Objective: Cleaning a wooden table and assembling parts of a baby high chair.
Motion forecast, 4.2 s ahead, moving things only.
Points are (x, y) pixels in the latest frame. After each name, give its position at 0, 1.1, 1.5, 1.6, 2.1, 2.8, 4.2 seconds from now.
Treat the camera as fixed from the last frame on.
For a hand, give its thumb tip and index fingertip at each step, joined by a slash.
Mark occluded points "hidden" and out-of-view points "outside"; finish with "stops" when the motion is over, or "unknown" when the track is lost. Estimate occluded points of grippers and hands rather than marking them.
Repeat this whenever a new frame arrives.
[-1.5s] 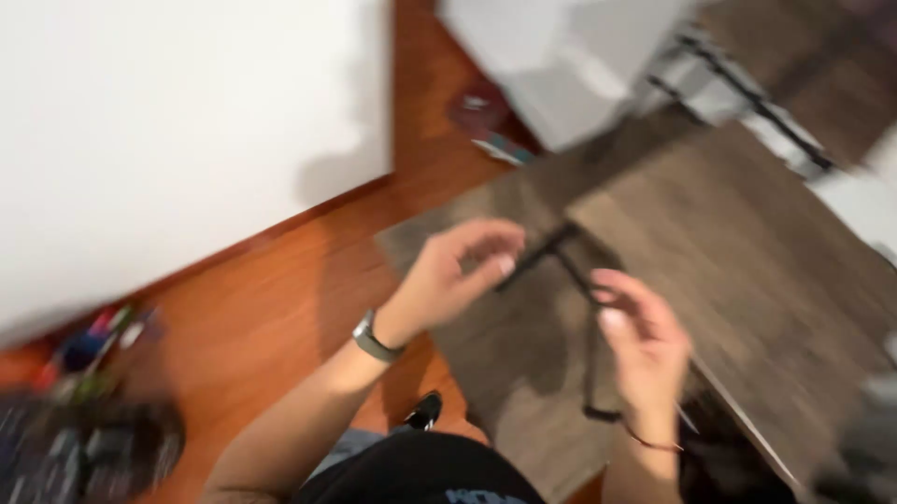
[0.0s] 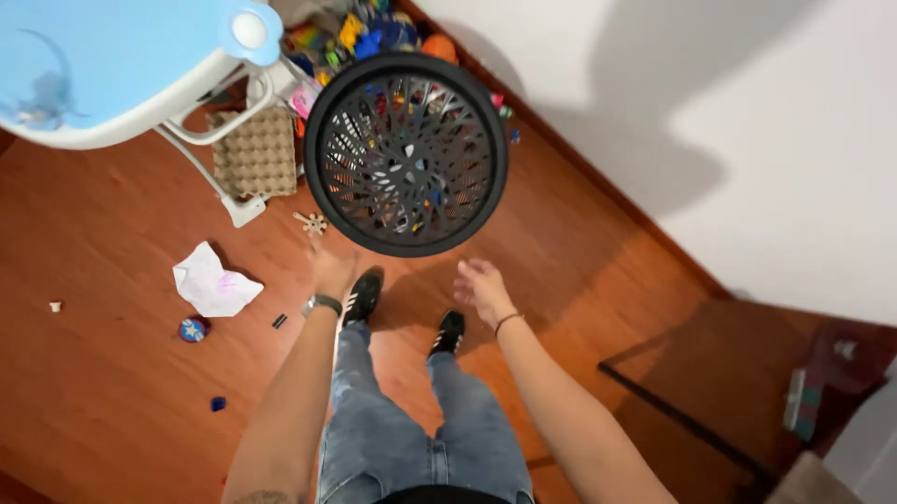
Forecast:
round black perforated basket lid: (406, 154) (544, 223) (395, 45) (285, 14) (160, 13) outside outside
tall black mesh laundry basket: (402, 168) (527, 220) (542, 207) stops
left hand: (356, 251)/(311, 233) (459, 239)/(446, 242) (279, 180)/(290, 183) (203, 171)/(219, 173) (65, 131)/(87, 135) outside outside
right hand: (463, 266)/(469, 262) (554, 304)/(555, 303) (469, 180)/(476, 162) (403, 135)/(412, 115) (239, 51)/(247, 39) (53, 35)/(56, 19) outside

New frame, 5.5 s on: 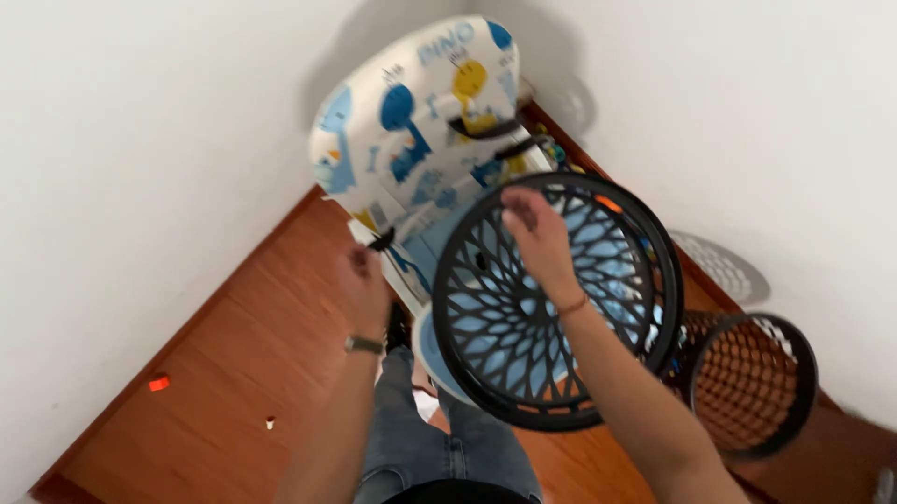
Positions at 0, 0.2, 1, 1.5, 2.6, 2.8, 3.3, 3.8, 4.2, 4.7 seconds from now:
left hand: (377, 249)/(365, 239) (437, 303)/(431, 292) (487, 394)/(485, 387) (494, 329)/(487, 320) (461, 286)/(466, 285) (464, 284)/(468, 286) (466, 287)/(458, 277) (532, 374)/(528, 360) (559, 493)/(553, 479) (584, 459)/(573, 445)
right hand: (504, 212)/(505, 191) (560, 288)/(554, 275) (632, 426)/(623, 422) (540, 315)/(539, 306) (506, 248)/(501, 250) (504, 239)/(501, 244) (501, 252)/(500, 243) (523, 356)/(516, 353) (554, 482)/(543, 466) (576, 433)/(564, 415)

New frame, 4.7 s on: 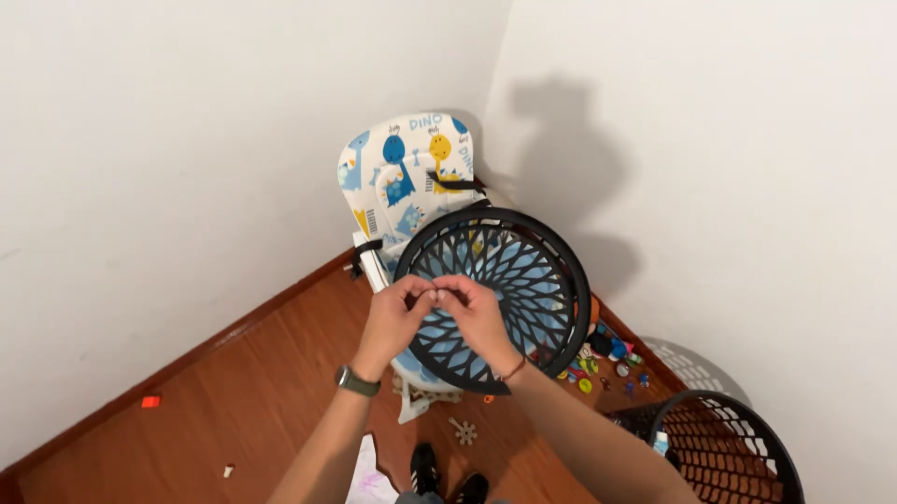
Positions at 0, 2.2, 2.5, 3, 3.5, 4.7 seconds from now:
dinosaur-print high chair seat cushion: (406, 182) outside (660, 240) outside outside hidden
left hand: (433, 291)/(429, 288) (418, 72)/(418, 51) (690, 183)/(710, 154) outside outside unknown
right hand: (438, 292)/(432, 283) outside (896, 363)/outside outside outside unknown

